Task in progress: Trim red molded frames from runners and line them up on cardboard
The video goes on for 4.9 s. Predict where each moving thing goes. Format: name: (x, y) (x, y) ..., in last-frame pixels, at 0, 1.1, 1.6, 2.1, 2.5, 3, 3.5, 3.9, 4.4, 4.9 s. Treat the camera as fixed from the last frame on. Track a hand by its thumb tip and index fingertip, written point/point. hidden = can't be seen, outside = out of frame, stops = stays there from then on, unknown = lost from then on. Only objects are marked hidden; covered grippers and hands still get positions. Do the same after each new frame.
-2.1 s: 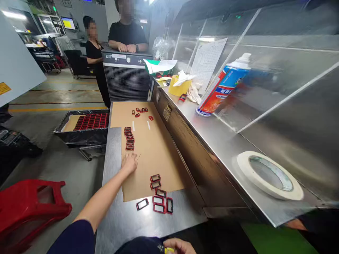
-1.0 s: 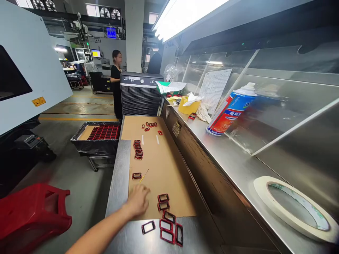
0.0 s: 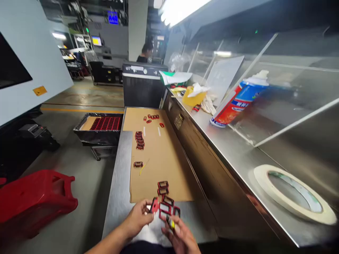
red and black molded frame: (154, 206) (162, 221) (163, 225) (164, 229) (165, 230) (165, 230) (164, 231) (163, 231) (156, 220) (154, 218)
yellow-handled cutters: hidden (177, 226) (174, 249) (174, 252) (175, 250) (174, 250) (173, 249) (170, 249) (175, 229) (190, 219)
left hand: (155, 217)/(156, 208) (157, 243)/(162, 210) (158, 251)/(164, 215) outside/(164, 217) outside/(163, 217) outside/(164, 217) outside/(162, 218) outside/(161, 219) (155, 245)/(154, 211) (150, 242)/(151, 206)

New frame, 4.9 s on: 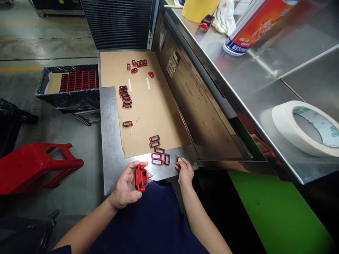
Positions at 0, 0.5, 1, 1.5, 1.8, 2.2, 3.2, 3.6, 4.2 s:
red and black molded frame: (141, 178) (138, 176) (132, 164) (128, 136) (126, 126) (127, 125) (127, 125) (127, 125) hidden
thin yellow knife: (134, 126) (134, 126) (134, 126) (134, 126) (134, 126) (137, 122) (235, 73) (235, 73) hidden
left hand: (140, 194)/(140, 164) (133, 189)/(139, 163) (123, 165)/(136, 154) (132, 126)/(122, 124) (135, 130)/(131, 128) (134, 129)/(134, 127) (198, 107)/(197, 99) (161, 176)/(158, 176) outside

